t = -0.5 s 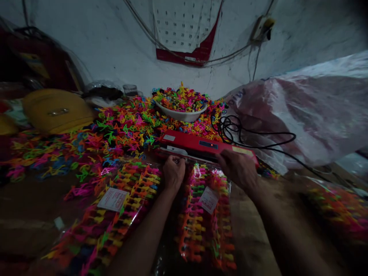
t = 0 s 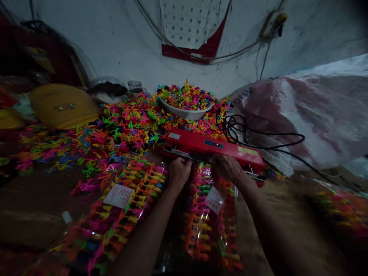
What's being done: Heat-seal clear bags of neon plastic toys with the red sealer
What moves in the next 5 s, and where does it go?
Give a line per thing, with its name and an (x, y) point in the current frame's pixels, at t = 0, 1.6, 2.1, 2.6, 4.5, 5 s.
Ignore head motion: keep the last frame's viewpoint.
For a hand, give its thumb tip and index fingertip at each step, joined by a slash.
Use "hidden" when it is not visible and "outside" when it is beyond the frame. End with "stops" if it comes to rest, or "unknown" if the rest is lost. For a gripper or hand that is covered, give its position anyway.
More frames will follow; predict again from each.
left hand: (189, 162)/(188, 164) (223, 141)/(226, 142) (52, 122)/(77, 126) unknown

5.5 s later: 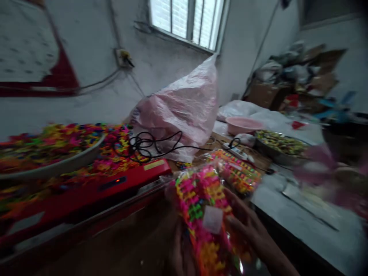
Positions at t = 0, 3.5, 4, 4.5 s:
clear bag of neon toys: (210, 222) (246, 231) stops
clear bag of neon toys: (235, 170) hidden (225, 200) hidden
left hand: (185, 234)/(184, 216) (194, 192)/(191, 190) (175, 177)/(154, 144) unknown

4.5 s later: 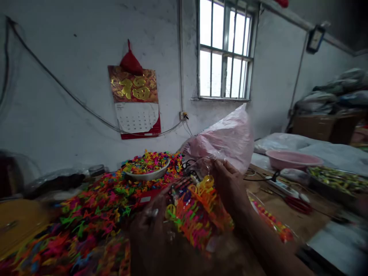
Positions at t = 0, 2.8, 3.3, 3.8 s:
clear bag of neon toys: (198, 213) (243, 212) stops
left hand: (164, 197)/(163, 195) (220, 219)/(226, 217) outside outside

